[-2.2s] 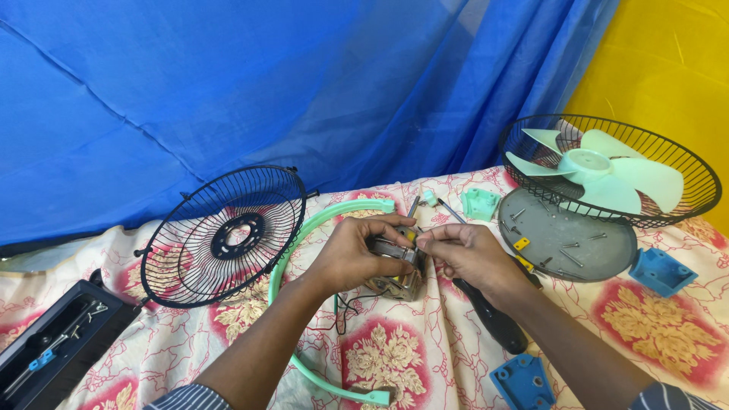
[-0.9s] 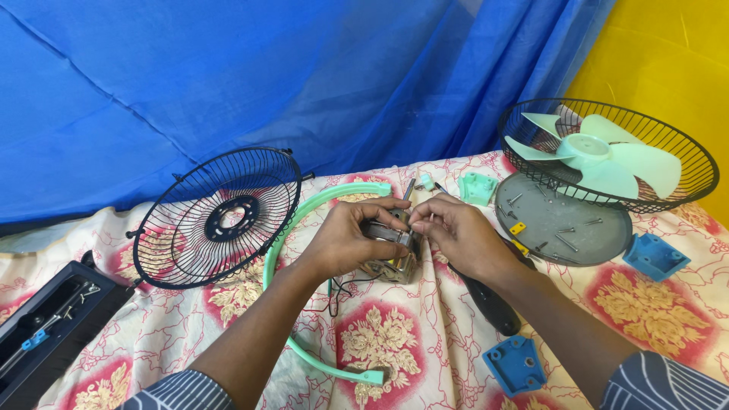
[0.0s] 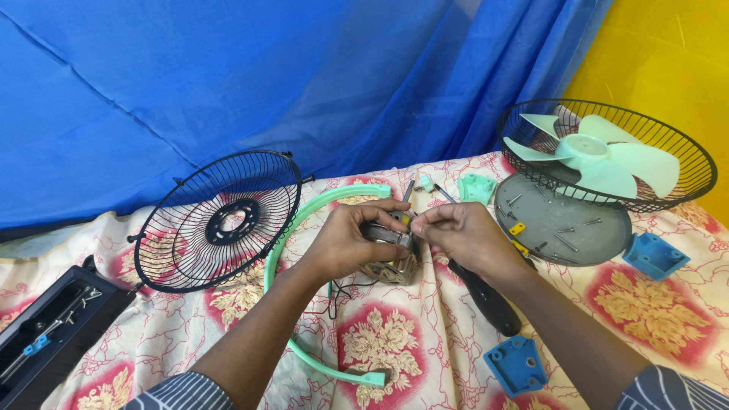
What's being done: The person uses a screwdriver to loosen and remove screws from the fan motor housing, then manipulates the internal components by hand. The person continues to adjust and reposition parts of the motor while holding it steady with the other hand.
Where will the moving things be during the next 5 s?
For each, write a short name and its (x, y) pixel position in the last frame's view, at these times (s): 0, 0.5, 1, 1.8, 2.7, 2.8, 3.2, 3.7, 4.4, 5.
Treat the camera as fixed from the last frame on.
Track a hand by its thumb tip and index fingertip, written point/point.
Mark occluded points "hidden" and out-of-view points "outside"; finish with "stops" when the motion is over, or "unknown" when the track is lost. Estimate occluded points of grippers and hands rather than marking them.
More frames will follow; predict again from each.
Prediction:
right hand: (417, 230)/(416, 229) (415, 229)/(413, 229) (416, 229)/(416, 232) (417, 230)/(417, 227) (422, 228)/(418, 206) (422, 228)/(419, 205) (419, 231)/(416, 201) (419, 222)/(432, 210) (424, 231)/(425, 199) (420, 227)/(431, 199)

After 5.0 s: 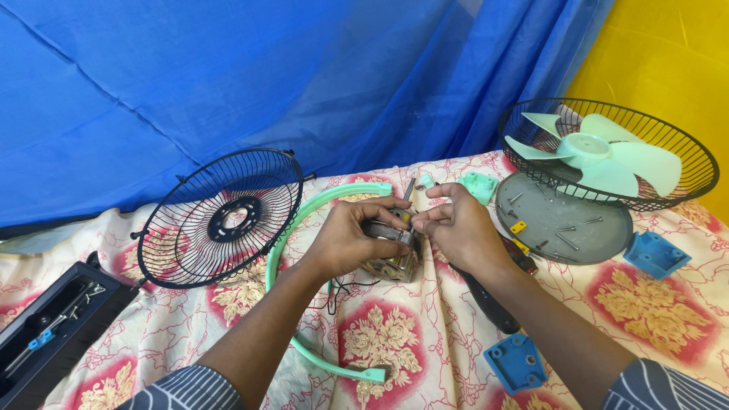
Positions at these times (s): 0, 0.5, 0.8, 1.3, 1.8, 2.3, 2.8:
metal fan motor: (391, 245) (392, 245) (392, 247) (394, 247) (395, 248) (394, 234) (382, 231)
left hand: (402, 253)/(402, 233) (400, 254)/(402, 234) (402, 255)/(404, 235) (403, 257)/(405, 237) (389, 260)/(402, 240) (395, 263)/(391, 245) (410, 258)/(367, 238)
right hand: (420, 223)/(431, 196) (415, 220)/(437, 199) (421, 226)/(441, 206) (416, 222)/(435, 188) (417, 238)/(431, 209) (422, 236)/(424, 213) (400, 246)/(404, 220)

